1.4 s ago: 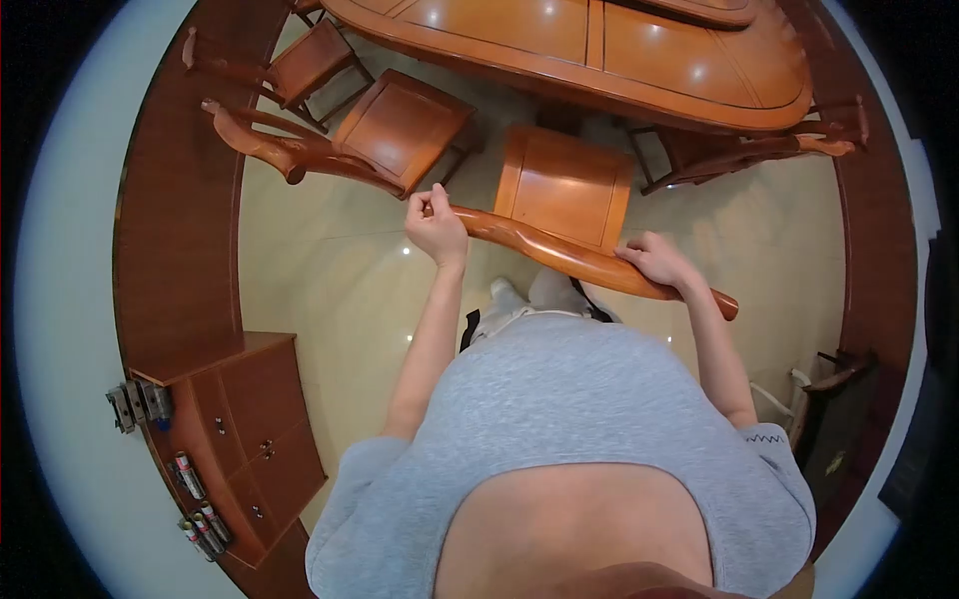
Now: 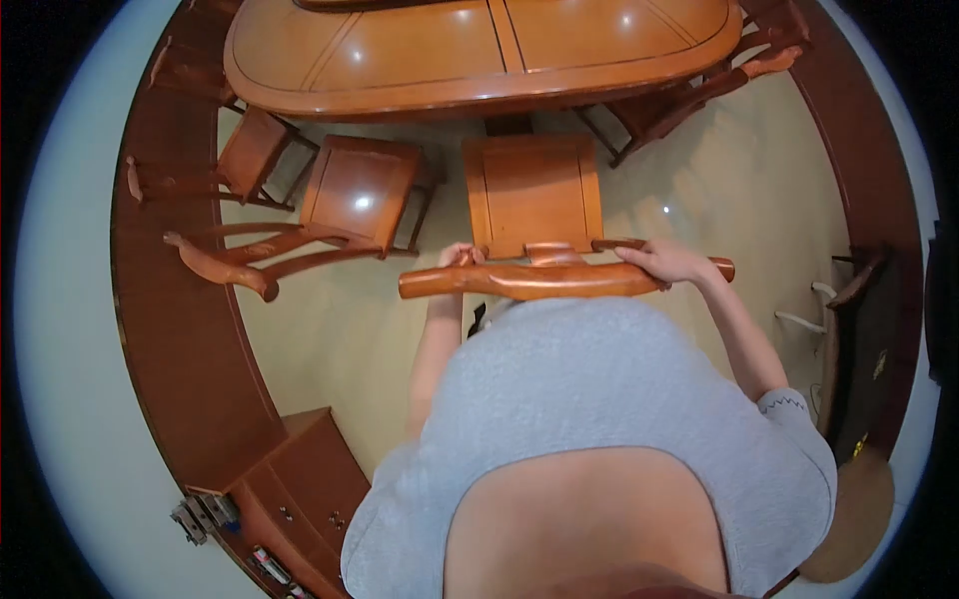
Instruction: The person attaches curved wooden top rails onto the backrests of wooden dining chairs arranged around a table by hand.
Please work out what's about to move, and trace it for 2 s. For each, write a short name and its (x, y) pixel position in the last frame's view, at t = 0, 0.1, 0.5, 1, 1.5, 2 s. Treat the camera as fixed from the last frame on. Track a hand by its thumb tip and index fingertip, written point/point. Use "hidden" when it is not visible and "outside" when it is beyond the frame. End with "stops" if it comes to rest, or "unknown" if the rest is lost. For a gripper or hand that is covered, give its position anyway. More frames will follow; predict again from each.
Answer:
wooden dining chair with curved top rail: (539, 232) (538, 235) (542, 240) (538, 184) (536, 168) (521, 152)
left hand: (467, 244)/(470, 251) (471, 244)/(471, 248) (464, 231)/(463, 238) (453, 196)/(456, 201) (453, 178)/(458, 184) (450, 173)/(451, 177)
right hand: (619, 252)/(648, 282) (620, 258)/(654, 285) (624, 275)/(652, 301) (601, 191)/(638, 220) (598, 163)/(639, 194) (588, 146)/(621, 168)

